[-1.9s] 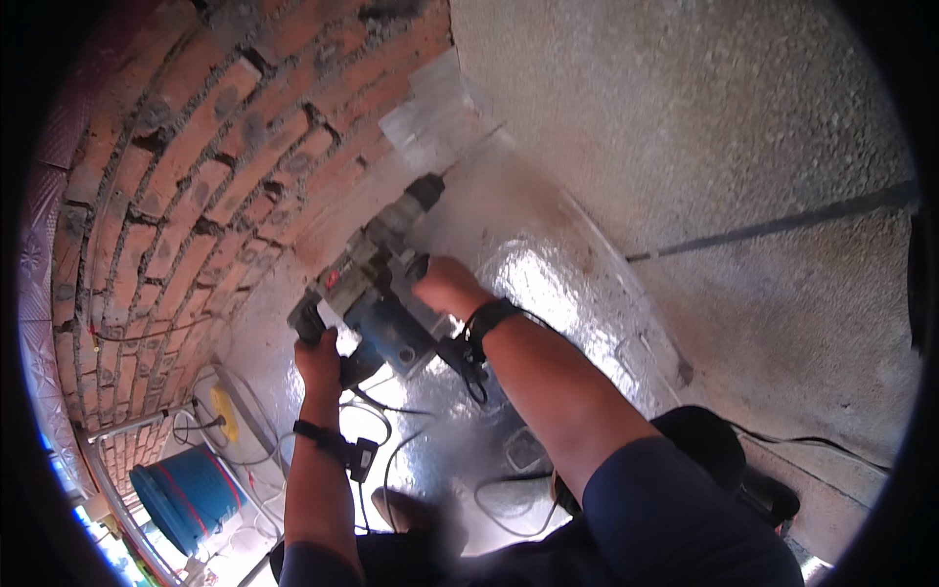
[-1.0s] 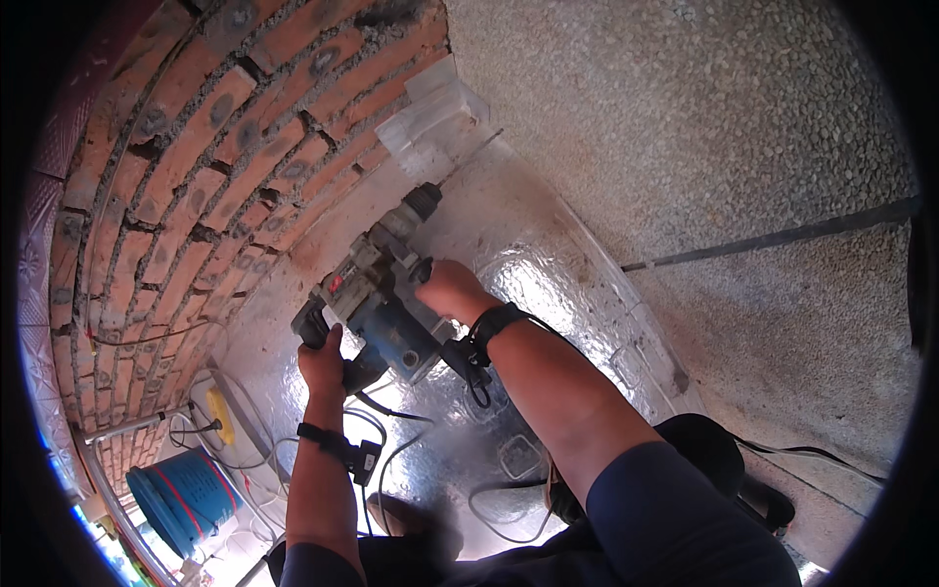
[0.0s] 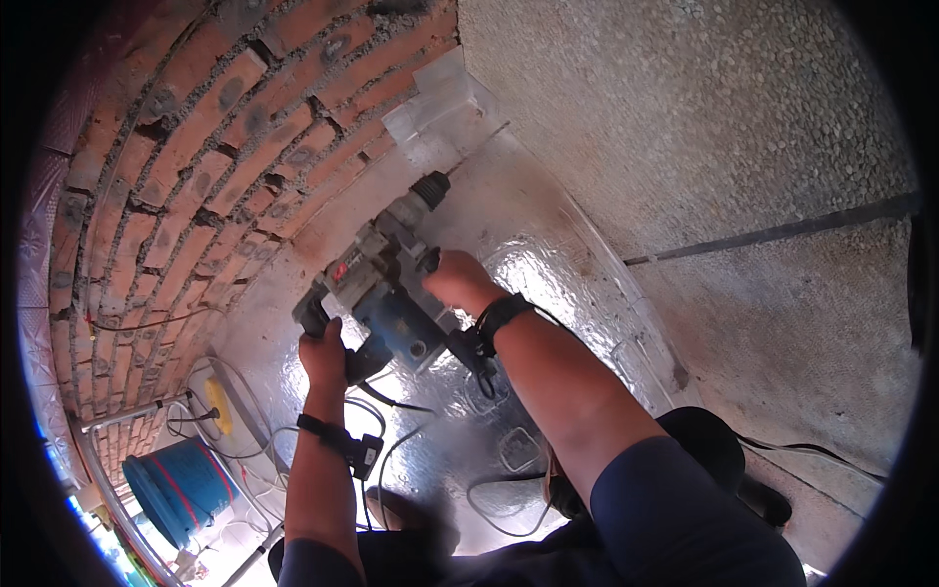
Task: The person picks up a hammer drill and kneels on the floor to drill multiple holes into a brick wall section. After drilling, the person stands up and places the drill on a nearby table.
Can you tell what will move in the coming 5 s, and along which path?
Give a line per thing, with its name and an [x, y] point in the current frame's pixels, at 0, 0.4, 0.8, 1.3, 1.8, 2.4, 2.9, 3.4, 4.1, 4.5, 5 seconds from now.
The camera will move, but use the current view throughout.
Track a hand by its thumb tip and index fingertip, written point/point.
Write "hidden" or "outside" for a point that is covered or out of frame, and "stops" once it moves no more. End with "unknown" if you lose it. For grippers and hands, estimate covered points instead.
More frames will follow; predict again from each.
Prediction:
grey and blue corded hammer drill: [373, 279] [364, 279] [368, 280] [365, 268] [373, 282] [381, 273] [363, 263] [386, 264] [377, 279] [383, 274] [383, 265]
left hand: [338, 321]/[332, 335] [327, 318]/[324, 330] [331, 318]/[329, 330] [333, 313]/[328, 326] [335, 330]/[334, 340] [334, 355]/[338, 348] [317, 316]/[315, 325] [342, 310]/[336, 317] [333, 318]/[330, 324] [339, 314]/[336, 321] [341, 304]/[337, 310]
right hand: [430, 283]/[437, 284] [420, 280]/[428, 282] [426, 277]/[433, 279] [423, 274]/[431, 277] [431, 279]/[438, 279] [453, 280]/[461, 284] [440, 275]/[447, 281] [451, 264]/[455, 260] [439, 274]/[445, 267] [447, 273]/[453, 268] [451, 253]/[454, 253]

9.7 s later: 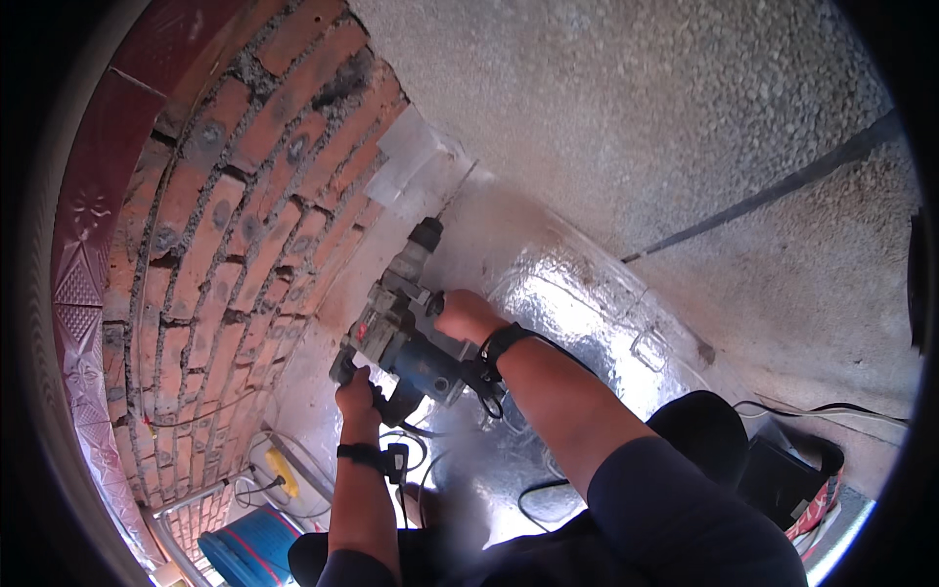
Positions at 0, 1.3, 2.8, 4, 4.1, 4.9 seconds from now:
grey and blue corded hammer drill: [392, 329] [386, 305] [401, 322] [393, 290] [394, 303] [396, 297]
left hand: [363, 361]/[363, 369] [361, 347]/[360, 354] [371, 355]/[369, 363] [365, 334]/[364, 341] [366, 340]/[365, 346] [369, 343]/[367, 351]
right hand: [445, 310]/[449, 306] [444, 291]/[448, 291] [450, 302]/[456, 304] [452, 283]/[456, 285] [452, 287]/[456, 289] [451, 292]/[459, 290]

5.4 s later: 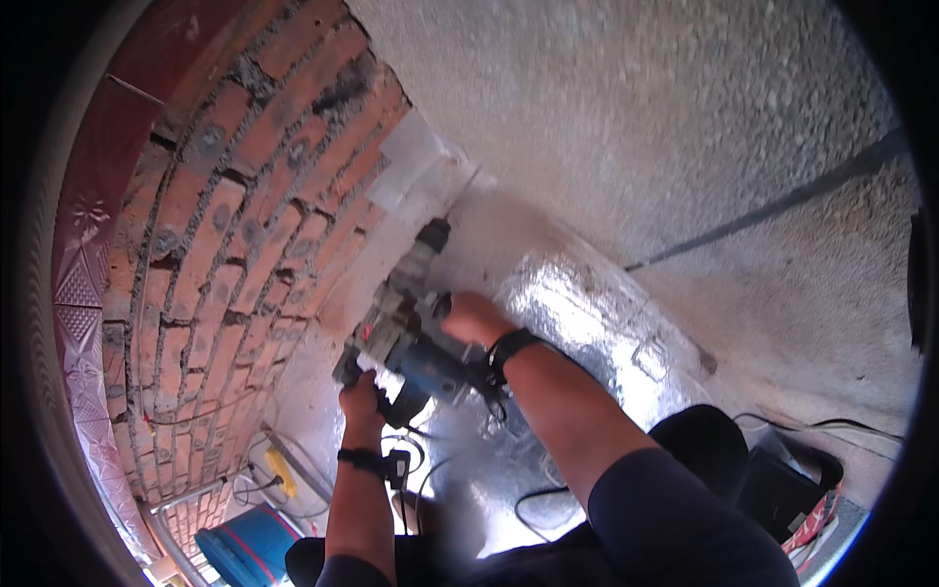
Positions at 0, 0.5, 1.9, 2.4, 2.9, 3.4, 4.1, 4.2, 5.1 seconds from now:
grey and blue corded hammer drill: [398, 330] [391, 311] [391, 319] [394, 301] [388, 311] [393, 310] [393, 308] [393, 334] [363, 378]
left hand: [367, 359]/[366, 367] [366, 349]/[366, 360] [361, 347]/[360, 356] [367, 347]/[366, 353] [363, 347]/[363, 354] [366, 351]/[365, 358] [370, 356]/[367, 361] [370, 366]/[367, 373] [339, 412]/[339, 419]
right hand: [448, 303]/[456, 305] [449, 301]/[456, 301] [445, 296]/[451, 295] [448, 291]/[454, 292] [446, 299]/[452, 299] [447, 301]/[455, 300] [450, 306]/[457, 306] [448, 316]/[454, 315] [410, 370]/[416, 367]

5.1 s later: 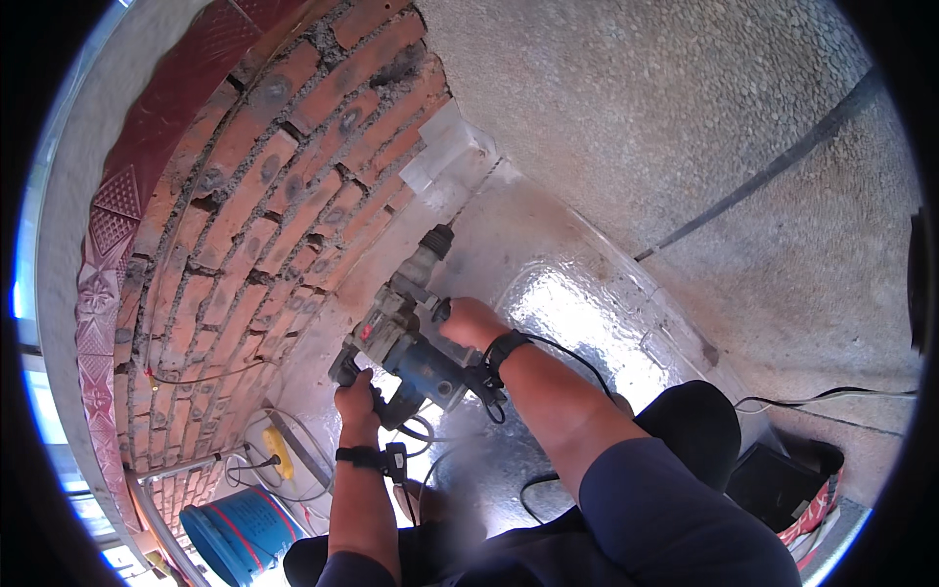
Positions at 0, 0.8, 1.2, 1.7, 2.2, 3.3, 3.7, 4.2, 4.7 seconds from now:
grey and blue corded hammer drill: [396, 333] [425, 284] [431, 273] [425, 273] [427, 264] [435, 273] [434, 258] [432, 264] [435, 267]
left hand: [367, 370]/[366, 378] [396, 323]/[392, 329] [403, 312]/[400, 320] [396, 316]/[394, 323] [396, 313]/[394, 318] [402, 312]/[402, 319] [397, 309]/[396, 314] [399, 298]/[395, 303] [402, 308]/[400, 313]
right hand: [446, 324]/[451, 323] [477, 281]/[482, 283] [486, 268]/[487, 271] [480, 271]/[482, 275] [481, 268]/[488, 271] [487, 260]/[494, 263] [484, 257]/[492, 259] [486, 247]/[490, 249] [491, 260]/[491, 263]

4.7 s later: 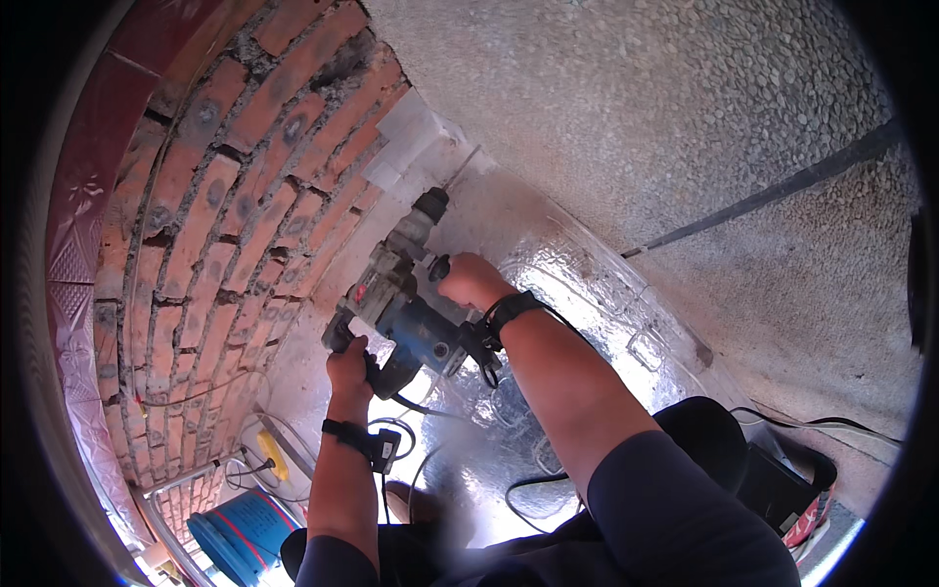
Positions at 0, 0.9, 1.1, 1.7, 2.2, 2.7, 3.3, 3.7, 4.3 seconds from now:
grey and blue corded hammer drill: [392, 293] [394, 294] [393, 285] [394, 280] [395, 293] [393, 285] [394, 284] [383, 316] [353, 378]
left hand: [361, 337]/[360, 341] [366, 335]/[364, 340] [363, 328]/[361, 332] [363, 325]/[361, 330] [366, 334]/[365, 339] [363, 326]/[362, 331] [368, 326]/[368, 330] [359, 355]/[358, 360] [333, 414]/[332, 418]
right hand: [450, 286]/[452, 288] [452, 281]/[457, 286] [451, 277]/[457, 278] [448, 271]/[456, 271] [450, 283]/[457, 283] [446, 272]/[456, 274] [449, 275]/[459, 275] [440, 306]/[447, 307] [401, 368]/[406, 363]

